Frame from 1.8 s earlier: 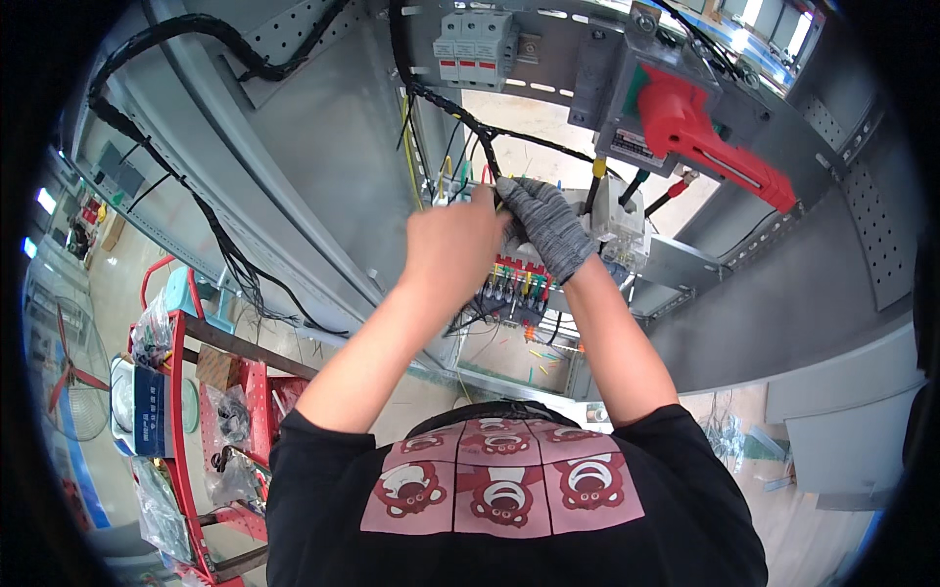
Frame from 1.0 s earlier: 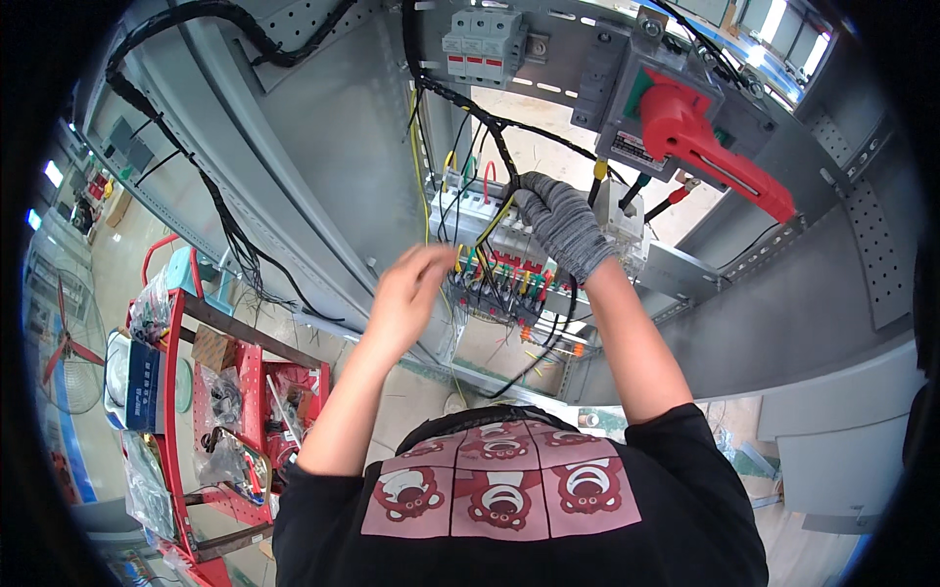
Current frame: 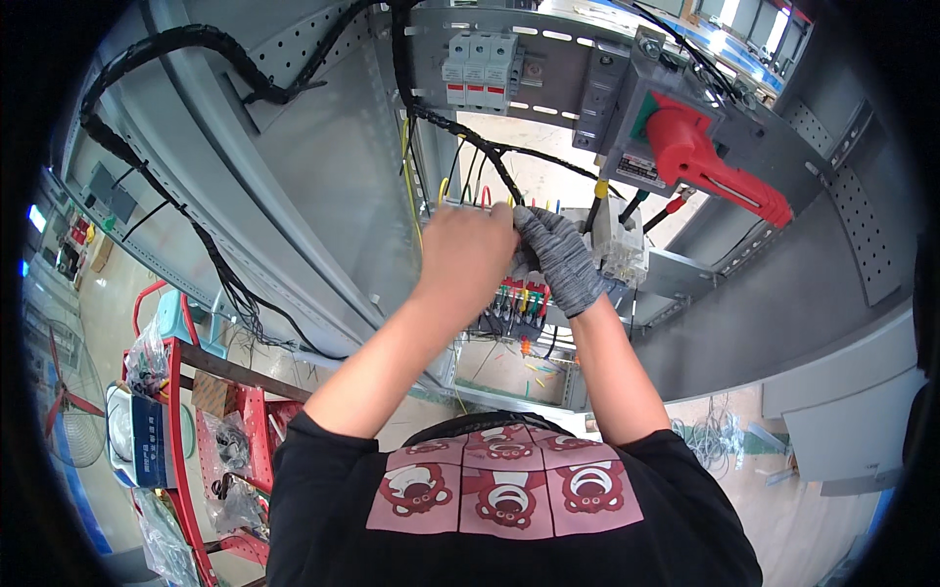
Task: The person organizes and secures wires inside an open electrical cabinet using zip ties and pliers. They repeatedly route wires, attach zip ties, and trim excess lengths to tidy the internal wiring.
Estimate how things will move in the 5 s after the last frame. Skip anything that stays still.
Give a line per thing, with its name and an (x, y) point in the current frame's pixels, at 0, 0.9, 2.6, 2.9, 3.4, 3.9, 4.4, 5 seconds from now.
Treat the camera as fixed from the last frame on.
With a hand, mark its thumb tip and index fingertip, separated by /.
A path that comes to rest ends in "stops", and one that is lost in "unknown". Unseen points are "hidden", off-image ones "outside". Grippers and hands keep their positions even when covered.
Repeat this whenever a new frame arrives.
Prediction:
black and yellow wire bundle: (519, 204) (513, 232) (507, 249) (521, 251) (511, 244) (513, 269) (516, 243) (519, 285)
black spiral cable wrap: (508, 329) (539, 311) (545, 295) (536, 347) (543, 348) (550, 349) (549, 338) (548, 326)
left hand: (518, 239)/(497, 229) (519, 232)/(531, 225) (516, 283)/(512, 265) (518, 250)/(534, 232) (518, 307)/(503, 307) (509, 269)/(524, 252) (522, 290)/(499, 291) (524, 283)/(539, 262)
right hand: (518, 215)/(504, 228) (517, 244)/(509, 235) (518, 249)/(505, 242) (524, 272)/(514, 267) (502, 255)/(503, 267) (526, 271)/(517, 261) (514, 261)/(510, 274) (532, 298)/(521, 285)

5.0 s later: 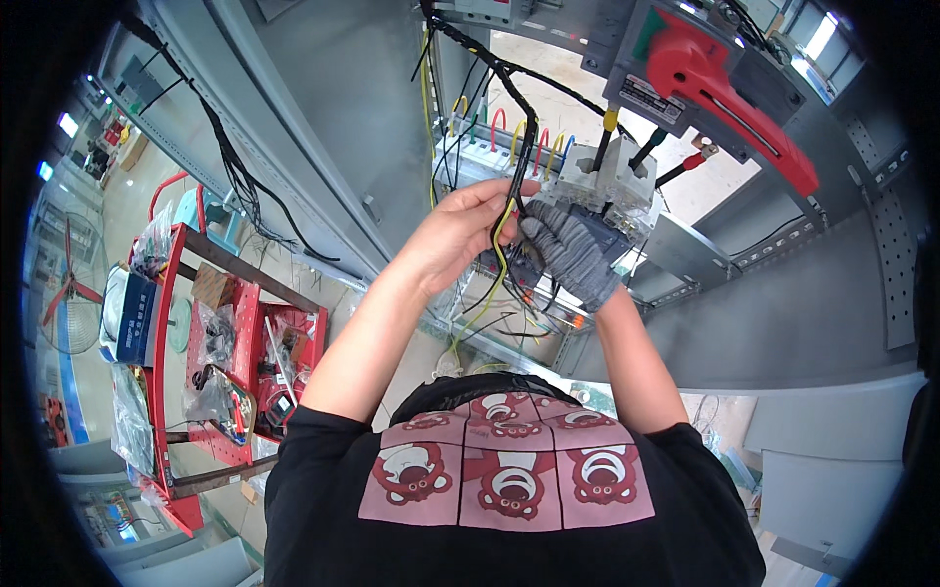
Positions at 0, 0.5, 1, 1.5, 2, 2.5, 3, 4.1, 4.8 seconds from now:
black and yellow wire bundle: (510, 208) (511, 194) (521, 209) (518, 193) (526, 218) (516, 215) (530, 225) (520, 214) (529, 221)
black spiral cable wrap: (535, 261) (535, 274) (536, 286) (563, 322) (549, 299) (543, 294) (537, 288) (519, 305) (524, 280)
left hand: (511, 203)/(535, 188) (536, 289)/(518, 285) (522, 200)/(543, 187) (531, 253)/(519, 246) (524, 219)/(549, 203) (550, 316)/(532, 306) (526, 220)/(550, 216) (500, 241)/(505, 230) (530, 229)/(534, 225)
right hand: (522, 227)/(516, 213) (504, 209)/(495, 211) (525, 222)/(514, 214) (513, 214)/(507, 217) (531, 223)/(523, 226) (512, 225)/(505, 225) (532, 246)/(524, 235) (518, 235)/(513, 223) (544, 221)/(539, 217)

